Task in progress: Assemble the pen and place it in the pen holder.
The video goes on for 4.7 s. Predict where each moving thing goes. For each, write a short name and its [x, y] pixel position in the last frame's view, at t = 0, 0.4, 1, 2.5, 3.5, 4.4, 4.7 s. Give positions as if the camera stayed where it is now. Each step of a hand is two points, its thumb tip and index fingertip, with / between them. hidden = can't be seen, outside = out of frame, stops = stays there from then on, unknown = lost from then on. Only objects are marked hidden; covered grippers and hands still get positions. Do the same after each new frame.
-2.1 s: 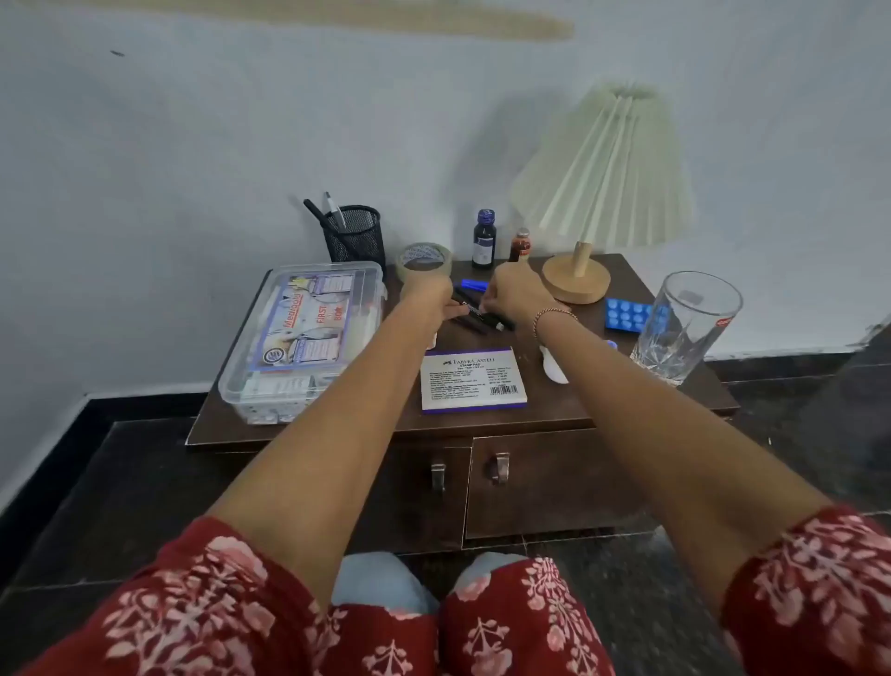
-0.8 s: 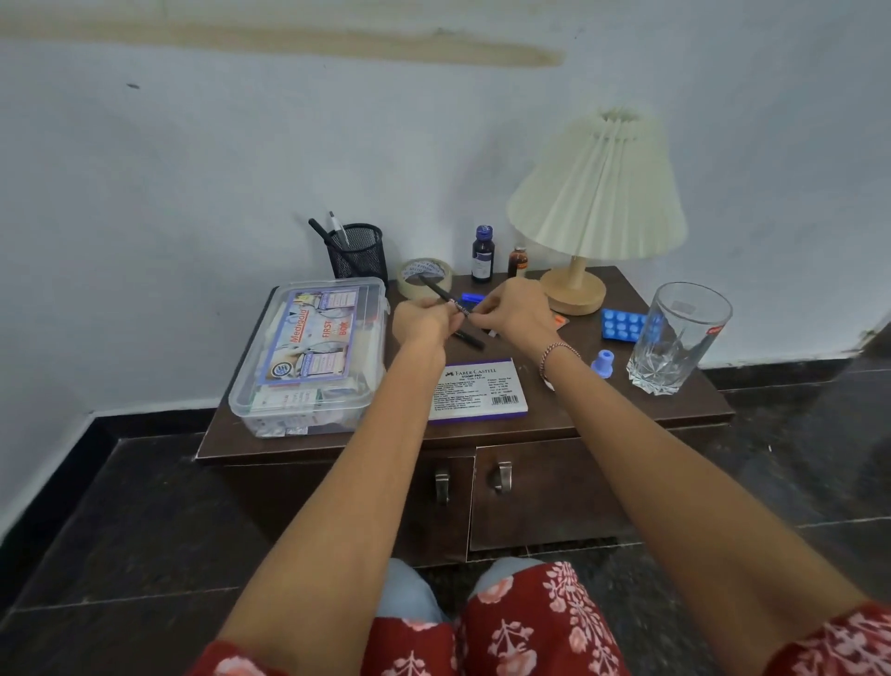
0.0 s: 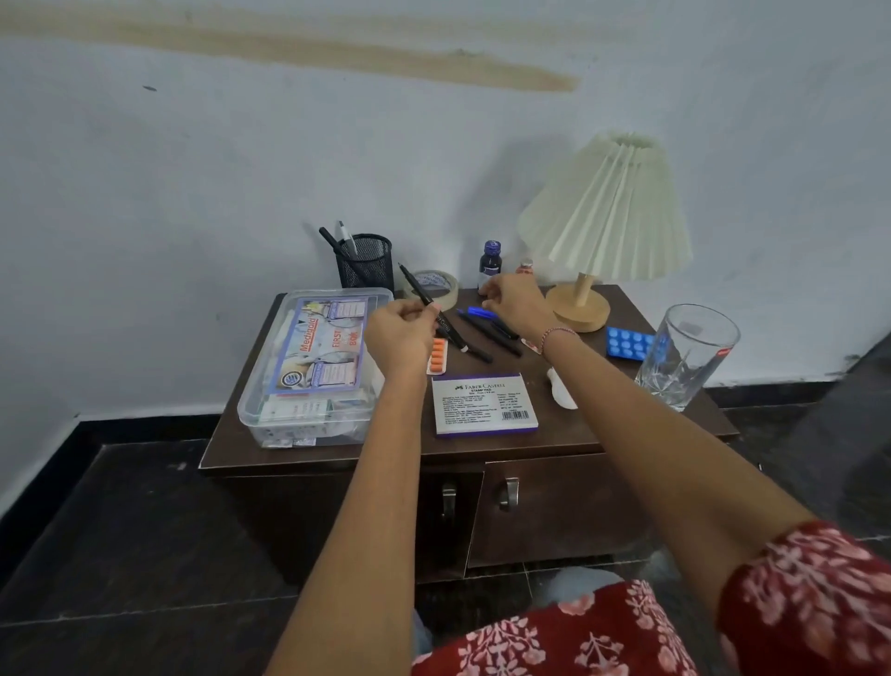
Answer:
black pen barrel: [433, 308] [437, 306] [449, 323] [476, 310] [448, 290] [473, 293] [461, 291]
blue pen cap: [479, 312] [474, 310] [458, 276] [507, 268] [457, 252] [484, 256] [468, 257]
left hand: [434, 304]/[425, 303] [438, 304]/[432, 303] [453, 318]/[444, 316] [471, 325]/[465, 315] [446, 290]/[440, 277] [469, 291]/[464, 282] [455, 294]/[452, 283]
right hand: [489, 302]/[485, 293] [492, 300]/[481, 293] [470, 281]/[466, 266] [499, 262]/[517, 246] [434, 325]/[467, 210] [466, 312]/[493, 216] [457, 314]/[476, 222]

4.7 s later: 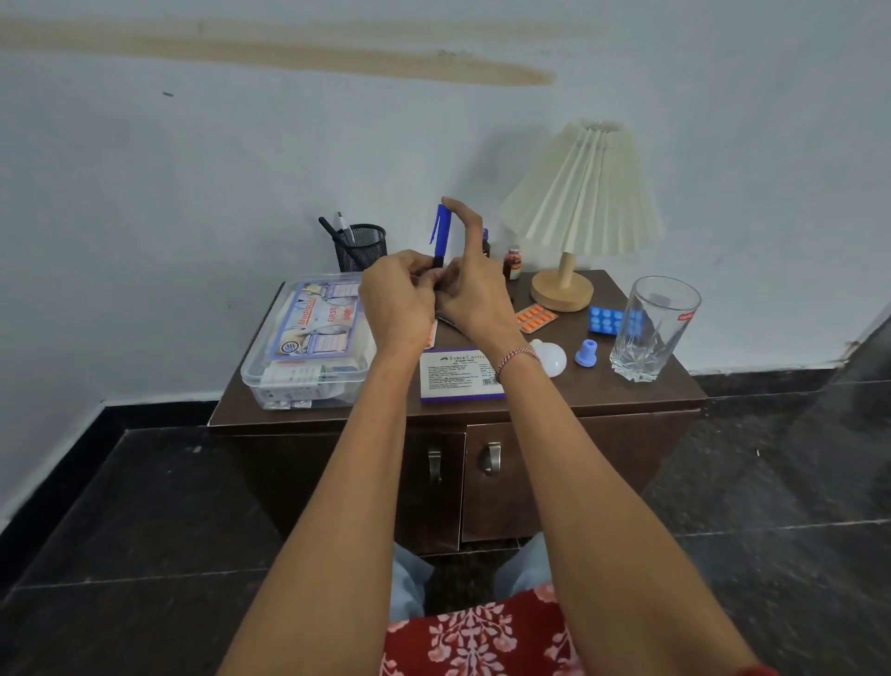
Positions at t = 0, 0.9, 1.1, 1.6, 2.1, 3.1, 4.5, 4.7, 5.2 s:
black pen barrel: [437, 262] [384, 224] [371, 197] [367, 234] [364, 234] stops
blue pen cap: [441, 230] [389, 195] [377, 173] [366, 207] [352, 214] stops
black pen barrel with blue tip: [447, 322] [447, 322] [447, 322] [447, 322] [447, 322] [447, 322] [440, 282] [427, 286] [428, 276]
left hand: [434, 266]/[432, 257] [375, 223]/[376, 205] [362, 197]/[348, 176] [348, 201]/[364, 213] [343, 204]/[356, 209] [408, 256]/[420, 263] [443, 285]/[447, 288] [432, 279]/[432, 282] [431, 272]/[425, 275]
right hand: [436, 285]/[450, 200] [396, 197]/[395, 178] [381, 170]/[385, 158] [368, 201]/[371, 194] [373, 221]/[357, 200] [444, 238]/[431, 223] [458, 302]/[452, 285] [447, 301]/[440, 283] [501, 277]/[496, 279]

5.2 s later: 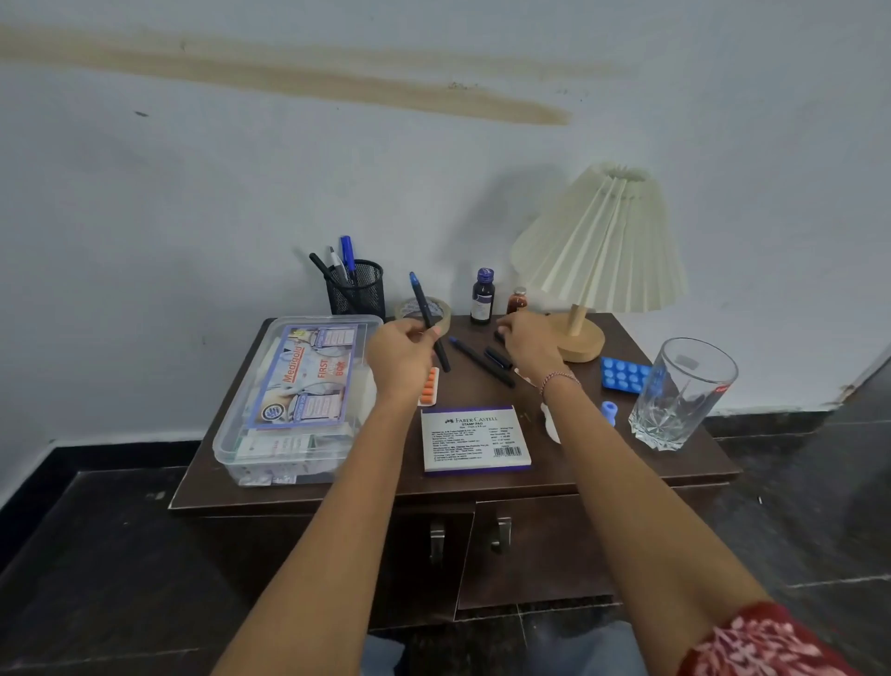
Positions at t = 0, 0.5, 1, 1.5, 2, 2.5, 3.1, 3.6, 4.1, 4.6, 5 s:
black pen barrel with blue tip: [429, 322] [433, 322] [434, 324] [455, 340] [462, 343] [459, 341] [452, 333] [441, 328] [432, 323] [375, 270] [362, 264]
black pen cap: [500, 337] [498, 336] [472, 308] [514, 279] [509, 283] [516, 280] [481, 292] [456, 286] [448, 283] [393, 233] [365, 231]
left hand: [436, 323]/[428, 325] [436, 324]/[428, 323] [442, 325]/[433, 329] [457, 357]/[451, 344] [457, 358]/[452, 342] [456, 355]/[449, 341] [451, 343]/[446, 330] [440, 334]/[439, 325] [429, 326]/[429, 316] [374, 280]/[378, 248] [353, 254]/[364, 252]
right hand: [509, 325]/[503, 325] [517, 331]/[509, 321] [480, 323]/[466, 286] [511, 284]/[524, 261] [510, 283]/[529, 260] [517, 280]/[531, 255] [480, 299]/[489, 261] [428, 364]/[466, 254] [426, 342]/[456, 255] [395, 242]/[398, 215] [372, 237]/[366, 222]

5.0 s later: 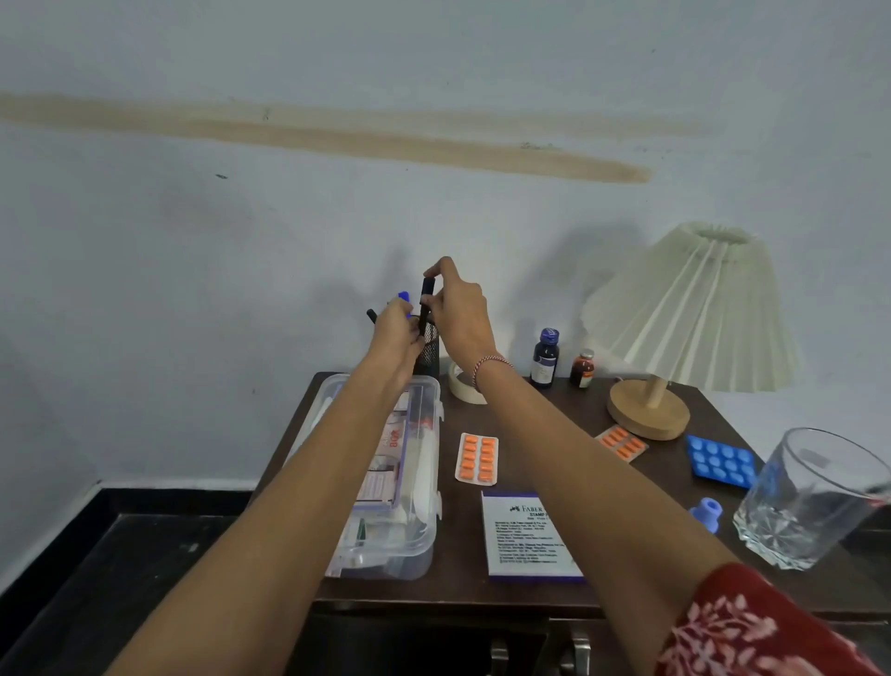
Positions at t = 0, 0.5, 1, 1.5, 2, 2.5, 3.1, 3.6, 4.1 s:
black pen barrel with blue tip: [597, 472] [597, 472] [597, 472] [597, 472] [578, 448] [574, 443] [540, 414] [539, 423] [524, 433]
black pen cap: [572, 436] [572, 436] [572, 436] [572, 436] [572, 436] [572, 436] [572, 436] [553, 434] [539, 377]
left hand: [413, 314]/[425, 313] [407, 298]/[425, 302] [423, 302]/[437, 312] [518, 377]/[525, 393] [547, 405]/[539, 425] [538, 420]/[535, 424] [510, 390]/[507, 399] [509, 397]/[498, 393] [494, 413]/[488, 402]
right hand: [433, 296]/[428, 281] [439, 301]/[430, 290] [477, 305]/[469, 287] [568, 377]/[546, 364] [569, 440]/[554, 421] [562, 450]/[553, 427] [564, 405]/[554, 392] [563, 435]/[552, 422] [530, 373]/[532, 349]

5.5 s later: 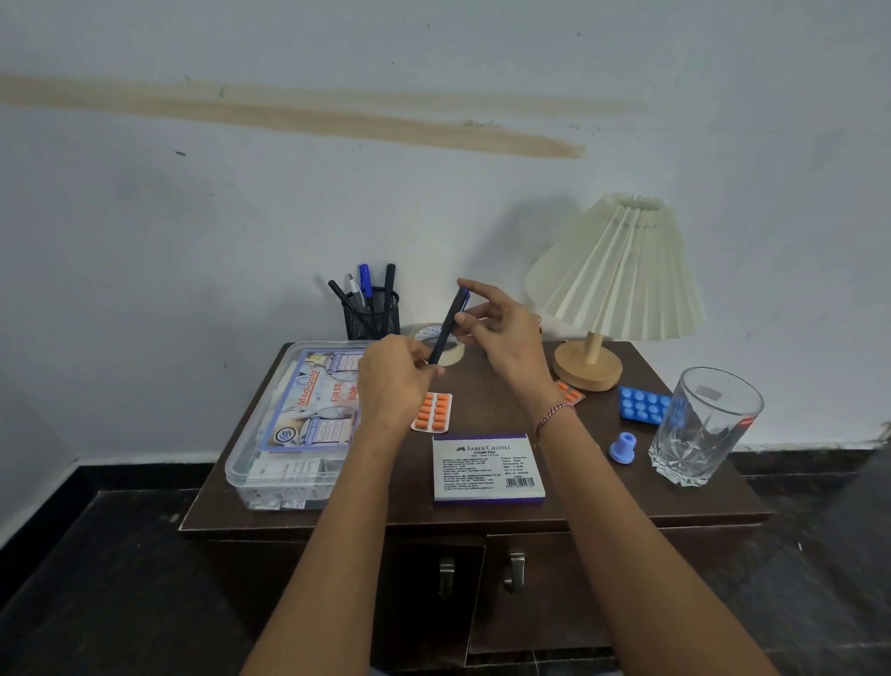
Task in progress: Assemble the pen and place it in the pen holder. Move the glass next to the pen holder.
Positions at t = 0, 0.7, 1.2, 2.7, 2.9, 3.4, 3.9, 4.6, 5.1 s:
black pen barrel with blue tip: [437, 350] [420, 342] [419, 336] [381, 297] [382, 309] [377, 307] [380, 299] hidden hidden
black pen cap: [457, 307] [434, 304] [433, 301] [382, 262] [383, 280] [377, 280] [388, 276] stops
left hand: [440, 363]/[430, 353] [420, 344]/[419, 342] [415, 338]/[414, 334] [360, 246]/[378, 267] [354, 243]/[371, 263] [344, 235]/[359, 260] [348, 229]/[361, 253] [393, 272]/[414, 294] [521, 329]/[542, 346]
right hand: [458, 316]/[459, 278] [419, 369]/[441, 273] [420, 355]/[434, 278] [390, 258]/[377, 247] [396, 276]/[382, 269] [394, 287]/[386, 274] [399, 267]/[393, 257] [449, 303]/[442, 290] [587, 327]/[555, 334]

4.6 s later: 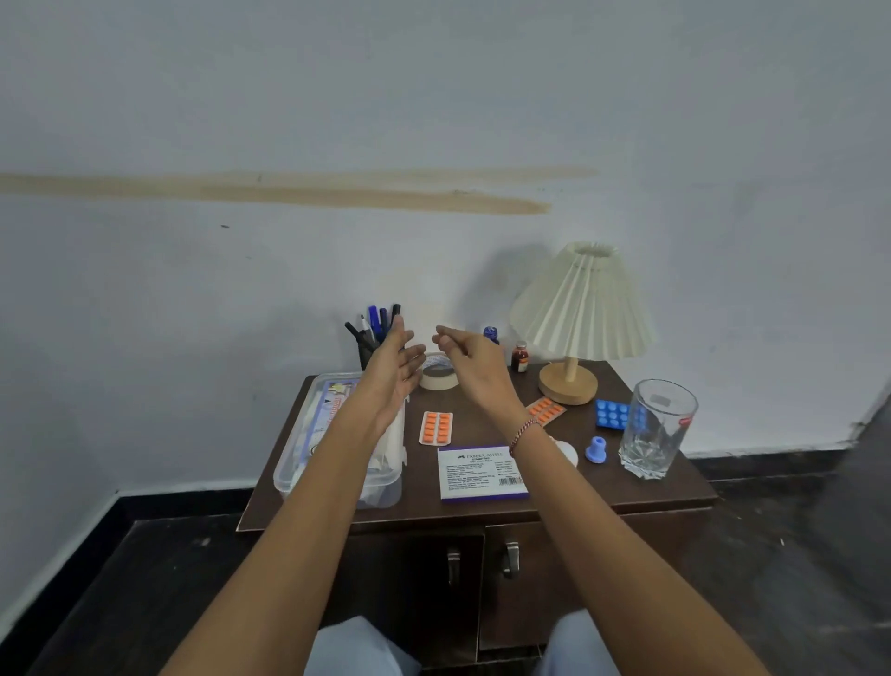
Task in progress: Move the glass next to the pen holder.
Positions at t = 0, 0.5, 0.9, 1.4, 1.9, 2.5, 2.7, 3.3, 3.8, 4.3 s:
clear drinking glass: [656, 429] [656, 429] [656, 429] [656, 429] [653, 429] [682, 424] [667, 406] [492, 363] [339, 325] [324, 335]
left hand: [401, 317]/[417, 331] [499, 355]/[517, 367] [571, 369]/[581, 380] [639, 387]/[649, 399] [656, 403]/[641, 412] [674, 409]/[662, 409] [655, 388]/[645, 390] [476, 352]/[465, 347] [316, 333]/[311, 320] [300, 336]/[295, 325]
right hand: [444, 338]/[439, 328] [547, 352]/[525, 358] [659, 363]/[634, 363] [701, 379]/[701, 374] [690, 393]/[683, 405] [730, 400]/[722, 401] [718, 383]/[707, 383] [525, 344]/[519, 326] [368, 331]/[358, 311] [345, 336]/[340, 319]

